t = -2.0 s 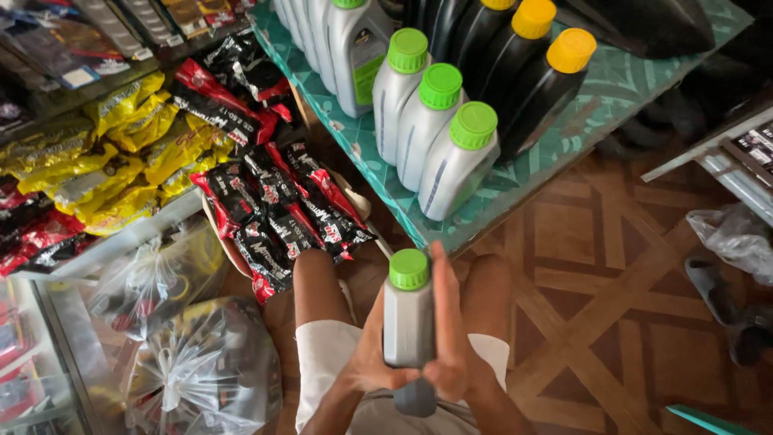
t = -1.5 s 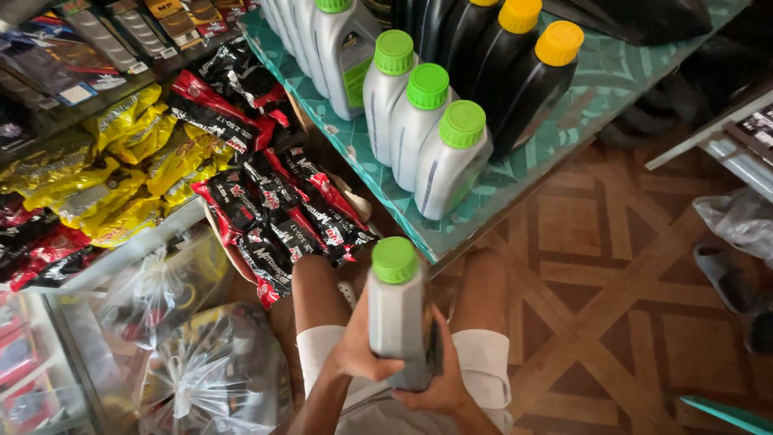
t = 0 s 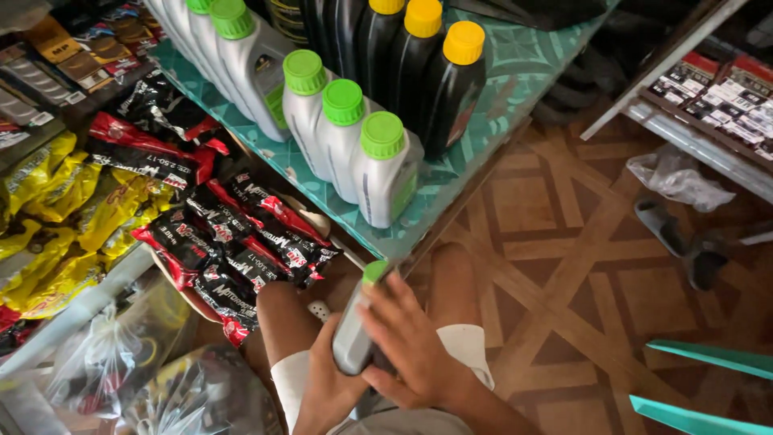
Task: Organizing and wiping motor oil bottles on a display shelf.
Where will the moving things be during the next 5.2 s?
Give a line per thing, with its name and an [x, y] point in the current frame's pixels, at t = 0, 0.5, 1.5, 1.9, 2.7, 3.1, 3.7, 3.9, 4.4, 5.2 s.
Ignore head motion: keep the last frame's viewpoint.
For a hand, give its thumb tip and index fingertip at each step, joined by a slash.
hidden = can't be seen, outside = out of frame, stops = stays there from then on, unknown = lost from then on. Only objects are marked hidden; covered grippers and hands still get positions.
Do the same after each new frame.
grey oil bottle with green cap: [360, 324] [372, 330] [356, 326] [356, 327] [407, 338] [403, 327] [311, 324] [270, 310] [197, 216] [207, 139]
dark grey wiping cloth: [382, 360] [405, 310] [382, 371] hidden hidden hidden [433, 331] [420, 300] [315, 177] [287, 119]
left hand: [376, 371]/[356, 315] [384, 370]/[368, 325] [370, 354]/[340, 305] [369, 355]/[337, 306] [383, 364]/[423, 290] [459, 360]/[364, 287] [350, 360]/[325, 305] [314, 340]/[254, 280] [257, 239]/[228, 182] [275, 167]/[244, 115]
right hand: [366, 363]/[362, 299] [383, 292]/[377, 276] [394, 359]/[367, 349] [410, 333]/[373, 330] [419, 338]/[382, 349] [421, 321]/[394, 319] [418, 326]/[411, 341] [423, 307]/[432, 308] [287, 191]/[274, 163] [244, 102]/[195, 84]

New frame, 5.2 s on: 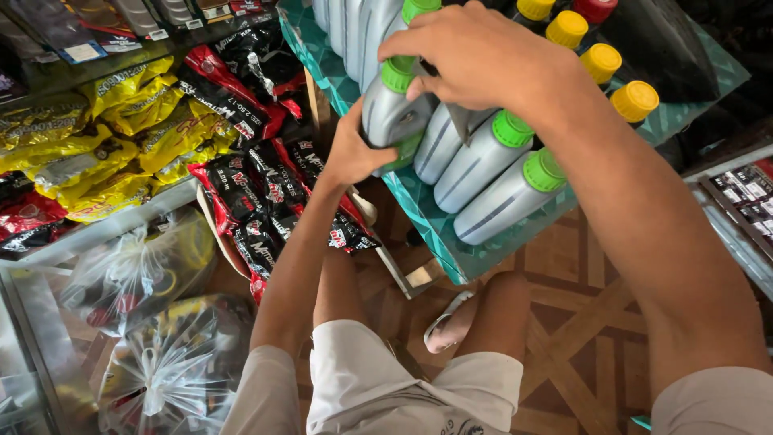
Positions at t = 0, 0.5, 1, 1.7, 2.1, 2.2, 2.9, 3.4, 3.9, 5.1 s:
grey oil bottle with green cap: [396, 115] [412, 102] [431, 94] [433, 92] stops
grey oil bottle with green cap: [389, 39] [389, 39] [389, 39] [389, 39] [406, 59] [405, 59] [346, 120] [378, 310] [441, 318] [409, 335]
dark grey wiping cloth: [459, 118] [473, 107] [484, 97] [478, 92] [461, 71] [465, 68] [396, 123] hidden hidden hidden
left hand: [399, 153]/[390, 95] [406, 145]/[373, 108] [418, 141]/[389, 108] [417, 139]/[388, 110] [409, 124]/[381, 100] [411, 124]/[379, 98] [362, 169]/[345, 111] [384, 352]/[379, 310] [422, 353]/[424, 319] [408, 389]/[399, 369]
right hand: [426, 89]/[390, 56] [452, 78]/[414, 38] [458, 64]/[440, 33] [458, 61]/[443, 33] [415, 27]/outside [418, 29]/outside [343, 94]/[351, 59] [369, 297]/[395, 260] [454, 381]/[501, 329] [524, 428]/[526, 337]

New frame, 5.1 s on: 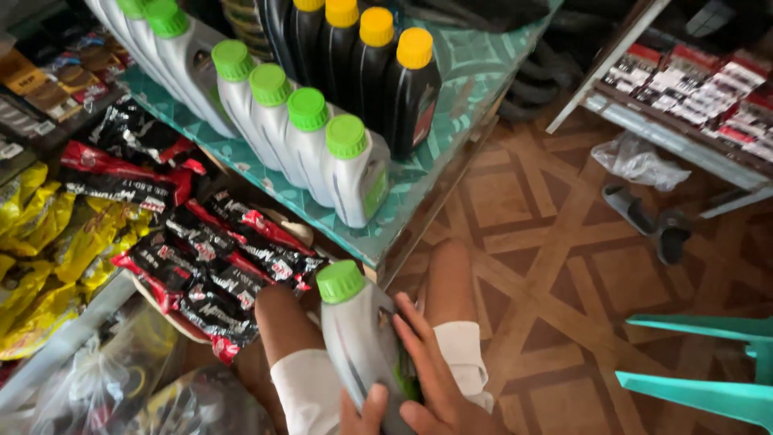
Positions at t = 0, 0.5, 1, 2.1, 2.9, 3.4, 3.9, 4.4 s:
grey oil bottle with green cap: [365, 344] [390, 313] [319, 319] [340, 311] [326, 318] [324, 310] [357, 340] [319, 310]
left hand: [378, 396]/[367, 380] [382, 340]/[391, 314] [300, 353]/[326, 335] [310, 338]/[340, 321] [300, 349]/[333, 324] [316, 354]/[331, 327] [343, 372]/[345, 338] [322, 351]/[300, 301]
right hand: [405, 407]/[396, 318] [406, 349]/[423, 271] [348, 424]/[340, 374] [327, 423]/[328, 353] [338, 386]/[341, 317] [333, 421]/[333, 354] [339, 320]/[337, 259] [361, 370]/[369, 311]

